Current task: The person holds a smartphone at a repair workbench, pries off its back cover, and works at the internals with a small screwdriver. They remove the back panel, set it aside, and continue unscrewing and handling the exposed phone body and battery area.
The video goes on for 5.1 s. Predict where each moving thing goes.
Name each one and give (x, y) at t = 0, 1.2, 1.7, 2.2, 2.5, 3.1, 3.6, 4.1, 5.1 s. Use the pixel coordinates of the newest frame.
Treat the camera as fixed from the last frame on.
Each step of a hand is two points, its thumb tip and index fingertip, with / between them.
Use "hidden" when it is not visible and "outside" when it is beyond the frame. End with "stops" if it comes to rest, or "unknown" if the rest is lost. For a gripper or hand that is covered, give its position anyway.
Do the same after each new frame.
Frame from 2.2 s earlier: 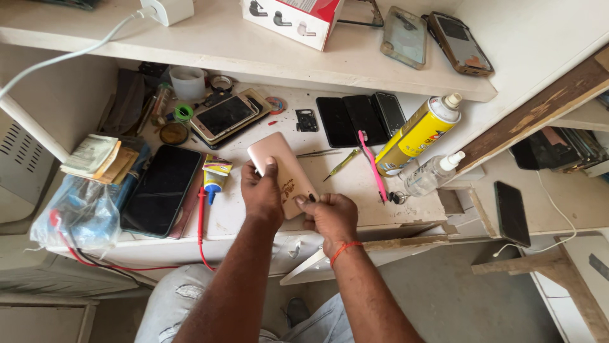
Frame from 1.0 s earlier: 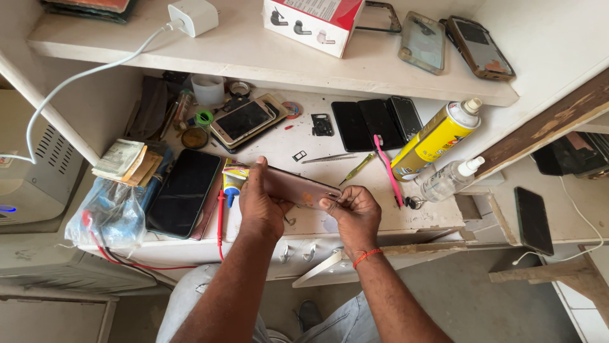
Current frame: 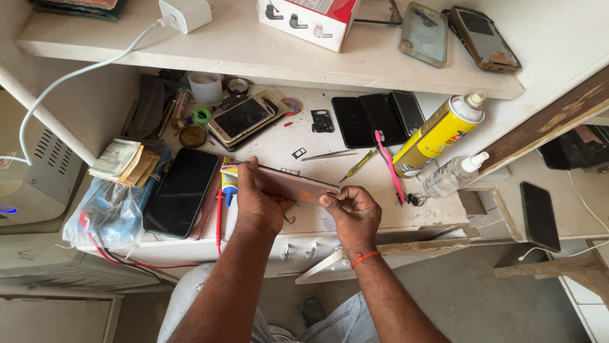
smartphone body with exposed battery: (293, 180) (286, 172) (302, 181) (300, 200) (298, 196) (297, 192) (305, 189) (304, 190) (326, 170)
rose-gold phone back cover: (293, 186) (277, 180) (293, 188) (295, 216) (290, 213) hidden hidden hidden (310, 206)
left hand: (252, 160)/(268, 167) (241, 162)/(265, 161) (260, 169)/(279, 172) (269, 214)/(272, 177) (264, 213)/(268, 178) (278, 219)/(272, 168) (272, 211)/(281, 171) (273, 213)/(270, 168) (274, 198)/(263, 160)
right hand: (324, 197)/(337, 199) (321, 190)/(334, 190) (324, 195)/(332, 187) (331, 208)/(333, 192) (325, 208)/(330, 187) (332, 198)/(331, 176) (328, 197)/(336, 166) (334, 191)/(341, 171) (359, 171)/(357, 167)

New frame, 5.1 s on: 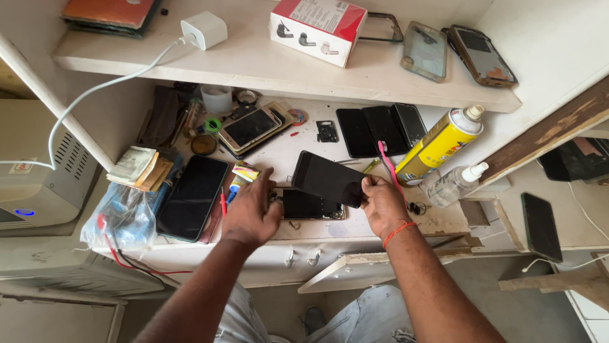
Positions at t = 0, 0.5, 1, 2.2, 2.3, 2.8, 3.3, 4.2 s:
smartphone body with exposed battery: (330, 179) (331, 184) (324, 197) (279, 187) (280, 188) (283, 188) (281, 186) (273, 183)
left hand: (279, 205)/(270, 168) (304, 196)/(303, 187) (293, 222)/(305, 197) (259, 194)/(268, 195) (261, 193)/(270, 196) (263, 192)/(270, 196) (262, 191)/(270, 193) (255, 191)/(262, 192)
right hand: (362, 180)/(360, 176) (361, 183)/(362, 173) (362, 186)/(359, 173) (325, 226)/(322, 214) (323, 226)/(320, 215) (321, 226)/(318, 222) (323, 225)/(320, 222) (343, 233)/(340, 190)

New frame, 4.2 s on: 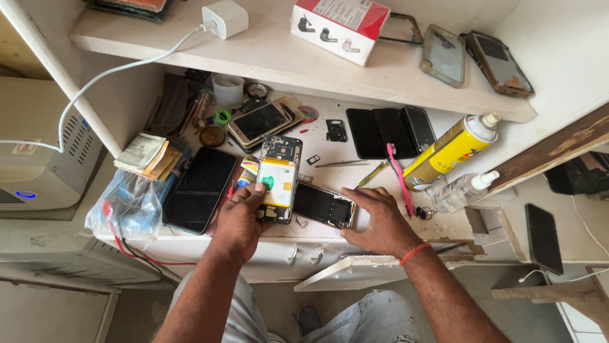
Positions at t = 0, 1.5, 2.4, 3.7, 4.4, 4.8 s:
smartphone body with exposed battery: (278, 179) (290, 189) (302, 200) (307, 208) (304, 212) (301, 221)
rose-gold phone back cover: (322, 205) (388, 198) (386, 193) stops
pale SIM tray: (305, 178) (305, 178) (305, 178) (305, 178) (305, 178) (272, 169)
left hand: (260, 186)/(267, 187) (272, 191)/(278, 195) (289, 200)/(291, 199) (302, 229)/(277, 196) (303, 232)/(282, 201) (304, 232)/(284, 202)
right hand: (346, 234)/(345, 190) (375, 231)/(403, 211) (333, 204)/(337, 183) (346, 211)/(339, 198) (322, 206)/(305, 192) (301, 195)/(282, 178)

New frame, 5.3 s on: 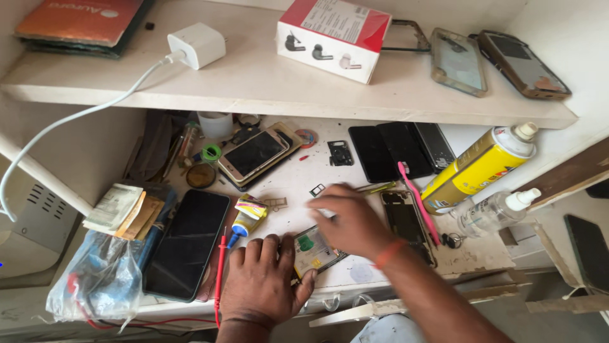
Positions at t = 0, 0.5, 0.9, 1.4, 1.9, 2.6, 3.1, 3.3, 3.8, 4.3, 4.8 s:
smartphone body with exposed battery: (317, 250) (320, 248) (331, 249) (340, 246) (332, 245) (323, 247) (323, 246) (324, 246) (322, 246) stops
pale SIM tray: (276, 202) (286, 208) (396, 219) hidden hidden hidden hidden hidden (399, 227) stops
black SIM tray: (317, 190) (317, 190) (317, 190) (317, 190) (317, 189) (319, 194) (336, 180) (337, 181) (332, 204) (337, 206) (335, 209)
right hand: (315, 213)/(311, 206) (303, 202)/(306, 201) (402, 226)/(405, 227) (377, 208)/(377, 203) (313, 195)/(312, 183) (322, 195)/(321, 189) (335, 184)/(339, 178) (335, 185)/(340, 179) (332, 207)/(338, 202) (343, 218)/(338, 197) (344, 209)/(341, 199)

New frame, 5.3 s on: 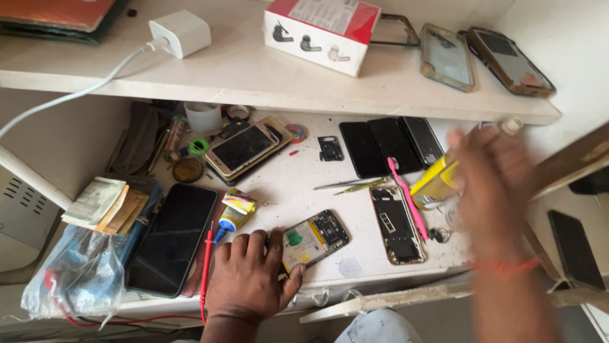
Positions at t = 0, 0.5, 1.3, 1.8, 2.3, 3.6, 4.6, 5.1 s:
smartphone body with exposed battery: (311, 241) (312, 241) (296, 265) stops
dark blue smartphone: (511, 62) (505, 52) (326, 240) (301, 218) (294, 213) (285, 211) (289, 218) (289, 210)
clear phone case with rainbow GOOD print: (513, 65) (505, 55) (328, 241) (304, 222) (296, 216) (285, 222) (289, 231) (288, 224)
left hand: (300, 266)/(275, 230) (300, 266)/(275, 229) (281, 258)/(268, 220) (287, 231)/(278, 214) (287, 235)/(289, 216) (272, 229)/(274, 223) (274, 234)/(279, 225) (272, 225)/(276, 217)
right hand: (460, 138)/(459, 151) (507, 84)/(543, 88) (398, 231)/(389, 257) (347, 193)/(335, 200) (314, 215)/(333, 194) (305, 217)/(341, 211) (308, 229)/(339, 224) (311, 225)/(337, 215)

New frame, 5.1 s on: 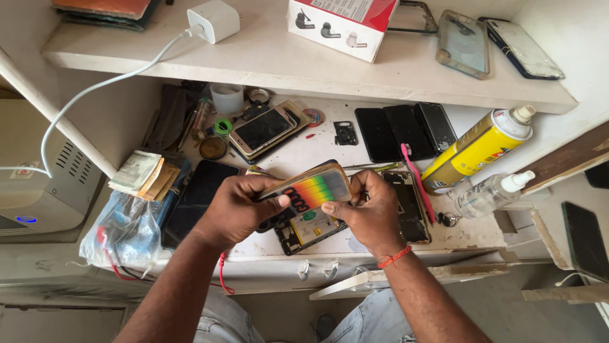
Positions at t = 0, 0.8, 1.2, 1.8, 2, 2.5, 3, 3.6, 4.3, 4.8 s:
black SIM tray: hidden hidden hidden hidden hidden hidden hidden (359, 198) (345, 196) (352, 193)
dark blue smartphone: (304, 189) (295, 175) (289, 171) (262, 179) (223, 166) (247, 167) (247, 177) (295, 178) (311, 191) (309, 192)
clear phone case with rainbow GOOD print: (304, 195) (291, 206) (272, 217) (254, 227) (288, 225) (299, 184) (278, 192) stops
left hand: (287, 202)/(292, 195) (283, 207)/(287, 193) (258, 173)/(283, 182) (240, 151)/(280, 162) (180, 142)/(225, 134) (190, 151)/(241, 148) (193, 161)/(243, 161) (242, 176)/(283, 169) (273, 180)/(310, 177) (277, 180)/(310, 181)
right hand: (324, 204)/(349, 196) (321, 211)/(323, 183) (324, 206)/(318, 165) (333, 197)/(341, 174) (367, 207)/(379, 198) (334, 199)/(335, 196) (334, 215)/(316, 189) (366, 207)/(376, 187) (357, 204)/(362, 189) (362, 200)/(366, 186)

